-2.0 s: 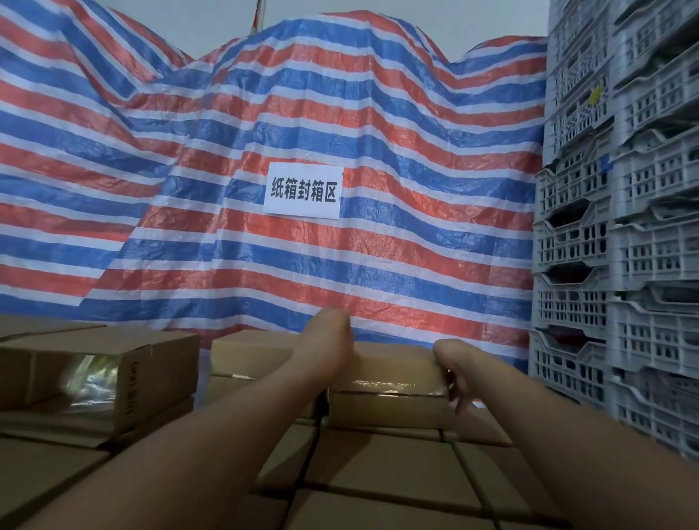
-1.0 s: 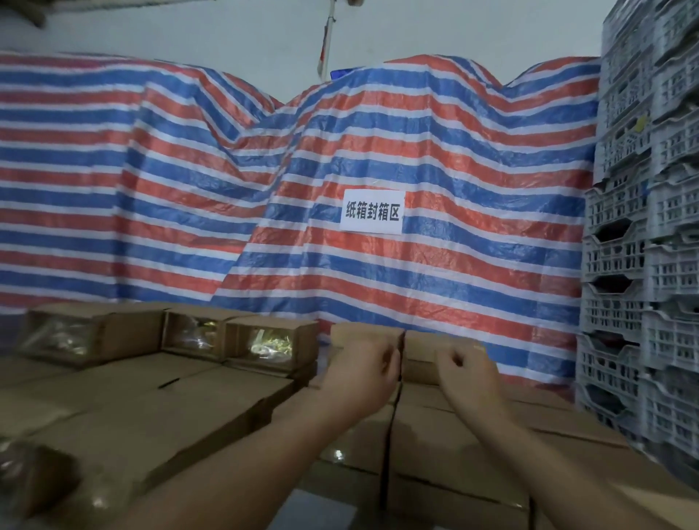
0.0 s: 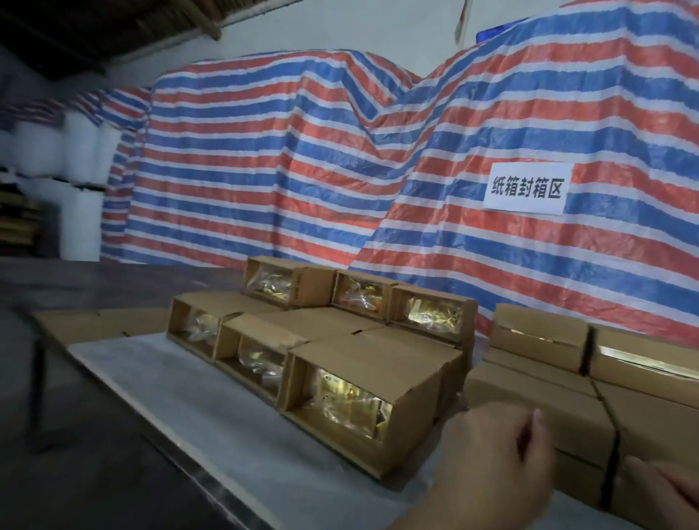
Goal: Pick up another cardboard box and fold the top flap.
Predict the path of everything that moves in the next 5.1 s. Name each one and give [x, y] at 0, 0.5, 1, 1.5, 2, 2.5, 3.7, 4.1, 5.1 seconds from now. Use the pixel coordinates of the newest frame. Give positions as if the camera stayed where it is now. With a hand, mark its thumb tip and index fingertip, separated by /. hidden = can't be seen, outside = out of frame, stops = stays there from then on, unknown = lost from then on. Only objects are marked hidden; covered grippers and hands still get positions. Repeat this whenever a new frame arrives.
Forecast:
brown cardboard box: [287, 282] [287, 282] [287, 284] [301, 274] [414, 282] outside outside outside outside
left hand: [550, 414]/[529, 432] [300, 244]/[297, 248] [281, 279]/[283, 265] [286, 239]/[283, 208] [377, 199]/[378, 212] [681, 297]/[675, 306] [692, 430]/outside [669, 436]/outside [669, 453]/[683, 461]
right hand: [556, 446]/[562, 487] [307, 259]/[317, 264] [285, 277]/[291, 271] [323, 240]/[323, 247] [482, 219]/[475, 233] outside outside outside outside

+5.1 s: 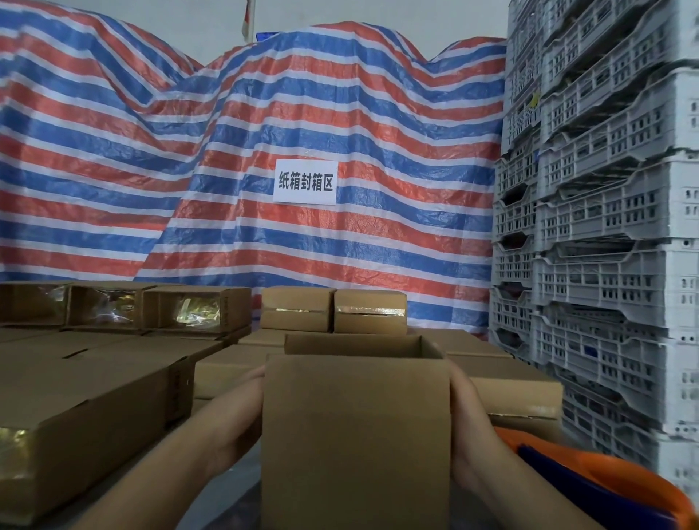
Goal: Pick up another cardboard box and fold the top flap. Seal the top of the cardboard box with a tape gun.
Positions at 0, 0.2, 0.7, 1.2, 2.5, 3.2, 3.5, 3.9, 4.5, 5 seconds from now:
brown cardboard box: [356, 437] [357, 432] [357, 436] [357, 438] [354, 438] [357, 444] [356, 457] stops
orange and blue tape gun: [595, 483] [595, 483] [595, 483] [595, 483] [595, 483] [595, 483] [595, 483] [595, 483] [582, 498] [522, 295]
left hand: [299, 377]/[316, 379] [291, 376]/[300, 358] [290, 371]/[311, 346] [261, 325]/[309, 356] [299, 374]/[301, 343] [312, 362]/[319, 363] [401, 391]/[393, 360] [396, 399]/[390, 364] [374, 378]/[386, 366] [349, 384]/[357, 346]
right hand: [431, 346]/[398, 378] [433, 341]/[393, 376] [417, 361]/[397, 399] [414, 368]/[393, 389] [399, 375]/[389, 358] [398, 379]/[386, 377] [399, 375]/[389, 373] [438, 345]/[442, 354] [515, 462]/[552, 442] [480, 257]/[503, 315]

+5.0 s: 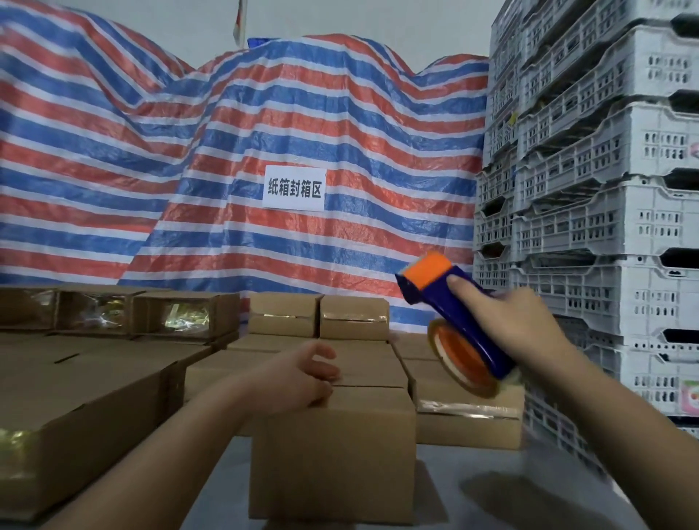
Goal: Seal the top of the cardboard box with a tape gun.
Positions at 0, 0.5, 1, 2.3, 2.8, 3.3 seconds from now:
brown cardboard box: [333, 454] [332, 426] stops
orange and blue tape gun: [459, 322] [358, 320] [346, 332] [364, 336] [359, 331] [329, 350]
left hand: [332, 388]/[340, 353] [318, 336]/[332, 353] [283, 302]/[323, 332] unknown
right hand: [448, 276]/[468, 327] [356, 274]/[353, 311] [346, 281]/[348, 314] [353, 298]/[352, 311] [358, 293]/[351, 304] [316, 310]/[327, 328]

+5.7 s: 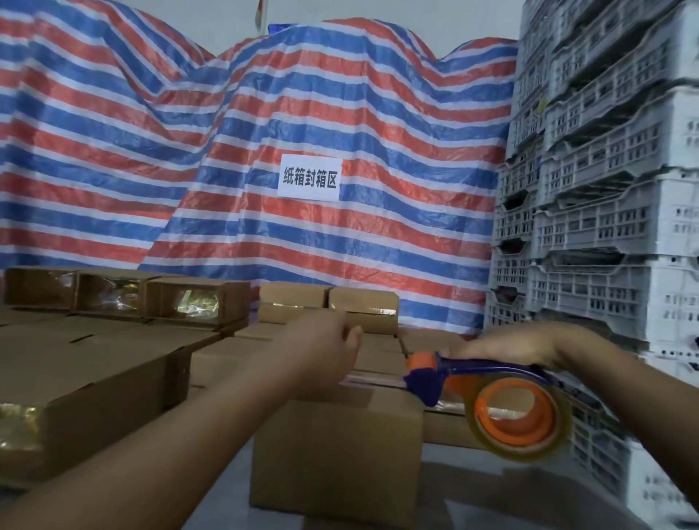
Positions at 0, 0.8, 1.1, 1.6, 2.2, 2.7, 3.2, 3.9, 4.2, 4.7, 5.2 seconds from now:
brown cardboard box: [336, 448] [352, 455] [359, 458] [353, 456] [356, 456] [352, 451] [337, 443] [347, 427] [429, 261] [452, 291] [441, 310]
orange and blue tape gun: [494, 400] [607, 413] [553, 418] [543, 439] [566, 502] stops
left hand: [358, 328]/[350, 346] [418, 367]/[396, 392] [424, 377]/[409, 389] [429, 382]/[386, 376] [423, 381]/[383, 372] [375, 362]/[372, 365] [284, 322]/[283, 316] [309, 386]/[294, 386] [384, 215]/[364, 233] [443, 282]/[429, 273] [430, 307]/[417, 292]
right hand: [439, 351]/[454, 373] [512, 370]/[555, 404] [467, 395]/[507, 388] [493, 410]/[538, 415] [457, 309]/[450, 337] [406, 334]/[395, 340] [422, 386]/[431, 392] [385, 417]/[407, 382] [466, 253]/[472, 268] [474, 269]/[482, 291] [457, 285]/[468, 304]

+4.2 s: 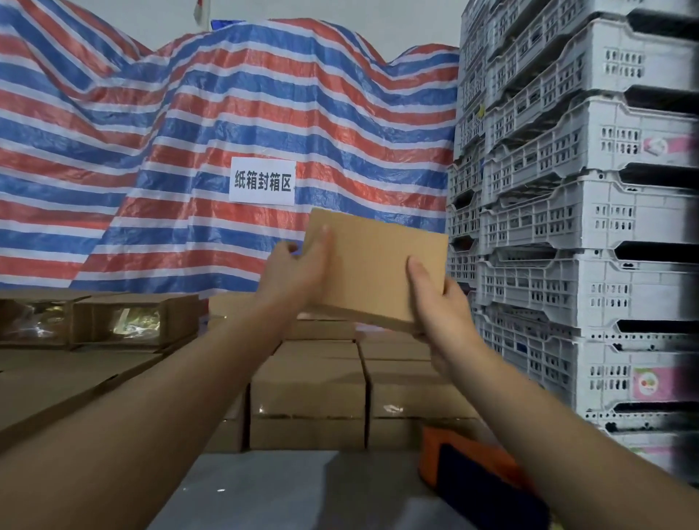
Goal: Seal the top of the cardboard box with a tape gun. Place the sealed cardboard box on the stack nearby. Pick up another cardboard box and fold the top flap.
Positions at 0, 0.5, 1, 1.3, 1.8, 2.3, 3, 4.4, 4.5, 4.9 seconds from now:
brown cardboard box: [375, 269] [405, 292] [397, 310] [392, 315] stops
left hand: [325, 224]/[309, 242] [395, 285]/[382, 276] [386, 310]/[373, 295] [380, 310]/[359, 296] [369, 307]/[357, 297] [367, 281]/[355, 277] [267, 306]/[254, 341] [47, 386]/[39, 438] [20, 348]/[13, 391] [28, 286]/[22, 252]
right hand: [409, 260]/[417, 273] [425, 270]/[434, 291] [411, 286]/[423, 303] [406, 295]/[409, 311] [409, 297]/[405, 316] [407, 277]/[408, 290] [329, 278]/[338, 305] [129, 419]/[151, 445] [93, 385]/[106, 408] [94, 296]/[101, 298]

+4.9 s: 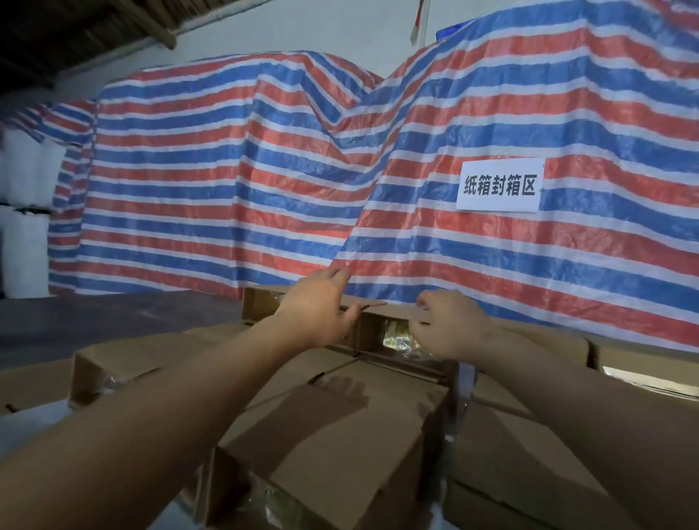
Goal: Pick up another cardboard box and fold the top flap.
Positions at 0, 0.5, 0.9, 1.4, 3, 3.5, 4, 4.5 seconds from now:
open cardboard box with gold packets: [400, 333] [403, 339] [407, 333] [431, 299] outside outside outside outside
left hand: [362, 298]/[355, 263] [384, 328]/[395, 286] [379, 307]/[383, 303] [436, 221]/[422, 226] [695, 481]/outside outside outside outside
right hand: [411, 316]/[414, 318] [415, 332]/[423, 307] [447, 323]/[431, 313] [494, 243]/[496, 259] outside outside unknown

